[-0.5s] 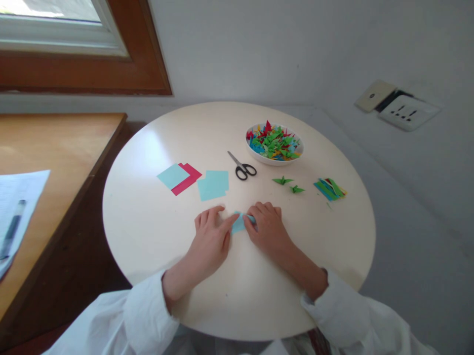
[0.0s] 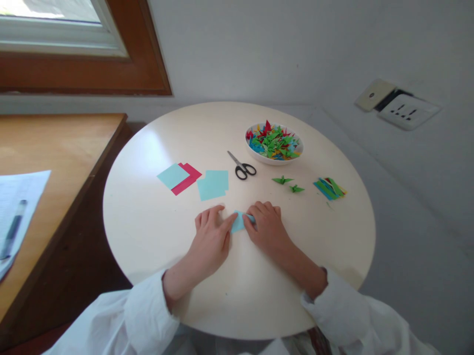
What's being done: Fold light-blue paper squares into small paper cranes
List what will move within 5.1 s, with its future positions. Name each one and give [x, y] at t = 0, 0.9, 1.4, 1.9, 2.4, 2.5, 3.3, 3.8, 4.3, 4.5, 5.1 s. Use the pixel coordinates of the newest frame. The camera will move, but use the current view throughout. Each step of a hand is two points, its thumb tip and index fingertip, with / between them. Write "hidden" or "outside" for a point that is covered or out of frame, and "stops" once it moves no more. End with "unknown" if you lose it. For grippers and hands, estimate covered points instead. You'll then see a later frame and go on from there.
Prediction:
left hand: [224, 229]/[237, 214] [225, 230]/[237, 214] [225, 230]/[237, 215] [231, 233]/[243, 219] [241, 242]/[242, 220] [241, 242]/[242, 221] [242, 244]/[244, 223] [230, 248]/[237, 232] [218, 250]/[228, 236] [218, 249]/[228, 236] [225, 240]/[226, 223]
right hand: [246, 215]/[248, 220] [245, 215]/[247, 219] [245, 215]/[247, 219] [244, 215]/[247, 219] [252, 213]/[254, 210] [257, 211]/[258, 209] [252, 235]/[243, 226] [252, 234]/[244, 224] [245, 242]/[238, 228] [253, 235]/[247, 224] [243, 226]/[244, 214]

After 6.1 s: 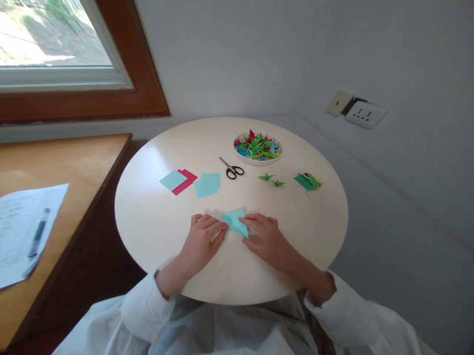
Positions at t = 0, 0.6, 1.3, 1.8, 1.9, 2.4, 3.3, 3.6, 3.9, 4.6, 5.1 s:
light-blue folded origami paper: [236, 221] [236, 230] [236, 232] [237, 224] [237, 224] [234, 217] stops
left hand: [224, 229]/[229, 230] [219, 234]/[224, 234] [227, 236]/[228, 234] [234, 230]/[222, 218] [234, 229]/[225, 220] [232, 222]/[228, 230] [232, 224]/[230, 225] stops
right hand: [246, 237]/[237, 222] [250, 230]/[245, 232] [242, 234]/[242, 234] [242, 231]/[242, 217] [241, 231]/[241, 216] [237, 226]/[239, 211] [239, 219]/[240, 212] stops

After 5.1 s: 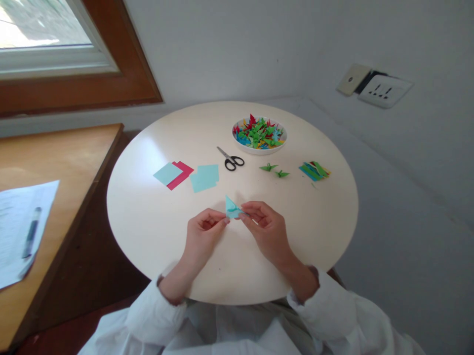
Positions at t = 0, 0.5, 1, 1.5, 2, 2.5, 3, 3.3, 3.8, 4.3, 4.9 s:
left hand: [229, 220]/[226, 221] [230, 220]/[226, 221] [231, 220]/[226, 221] [231, 220]/[224, 221] [234, 219]/[231, 211] [233, 220]/[228, 220] [235, 220]/[236, 223] stops
right hand: [240, 216]/[242, 210] [239, 216]/[242, 209] [239, 216]/[242, 209] [240, 215]/[242, 209] [240, 216]/[241, 210] [236, 219]/[239, 209] [237, 218]/[239, 209] [237, 218]/[238, 209] [237, 217]/[236, 221] stops

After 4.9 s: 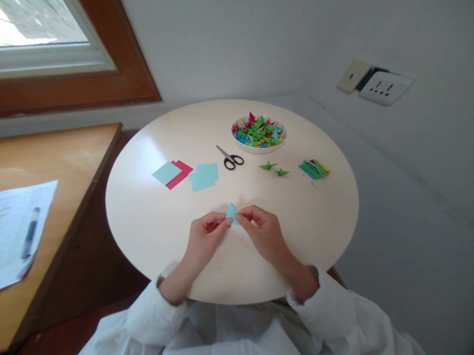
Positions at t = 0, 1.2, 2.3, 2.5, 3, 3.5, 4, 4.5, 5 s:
light-blue folded origami paper: [233, 214] [234, 212] [230, 178] [231, 177] [232, 175] [231, 176] [233, 176] [235, 175] [237, 173]
left hand: [233, 220]/[233, 222] [233, 219]/[234, 222] [231, 170]/[230, 176] [233, 171]/[231, 177] [232, 174]/[231, 182] [229, 171]/[230, 179] [236, 179]/[233, 186] [236, 178]/[234, 176] [232, 176]/[232, 171]
right hand: [236, 216]/[236, 221] [235, 215]/[233, 220] [235, 173]/[235, 175] [235, 172]/[236, 174] [237, 170]/[239, 173] [237, 172]/[238, 174] [239, 172]/[240, 175] [237, 173]/[238, 177] [240, 171]/[243, 178]

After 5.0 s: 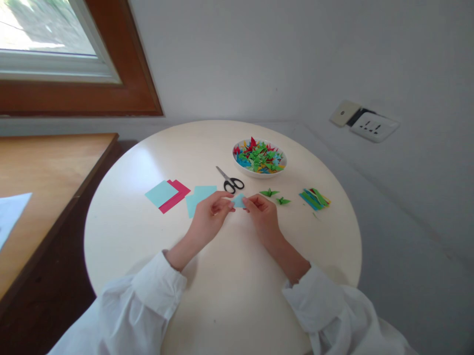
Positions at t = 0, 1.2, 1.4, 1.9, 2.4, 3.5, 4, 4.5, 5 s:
left hand: [234, 205]/[234, 198] [234, 206]/[234, 207] [234, 207]/[234, 209] [229, 204]/[231, 206] [231, 205]/[233, 207] [233, 208]/[233, 212] [233, 208]/[232, 208] stops

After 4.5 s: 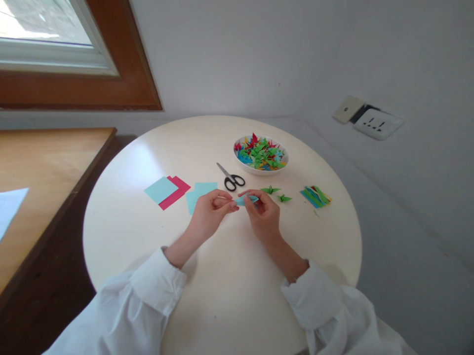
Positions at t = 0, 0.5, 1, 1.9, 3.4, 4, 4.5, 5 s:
light-blue folded origami paper: [243, 200] [243, 199] [243, 199] [242, 201] [241, 201] [239, 202] [234, 196] [225, 202]
left hand: [241, 203]/[232, 201] [239, 203]/[232, 202] [238, 204]/[234, 203] [240, 204]/[235, 203] [242, 203]/[243, 208] [241, 204]/[241, 210] [230, 199]/[228, 207] [229, 203]/[232, 199]
right hand: [244, 197]/[243, 197] [245, 197]/[244, 195] [243, 197]/[242, 195] [242, 200]/[241, 197] [242, 200]/[241, 199] [240, 201]/[240, 199] [242, 199]/[238, 196] [238, 203]/[233, 199]

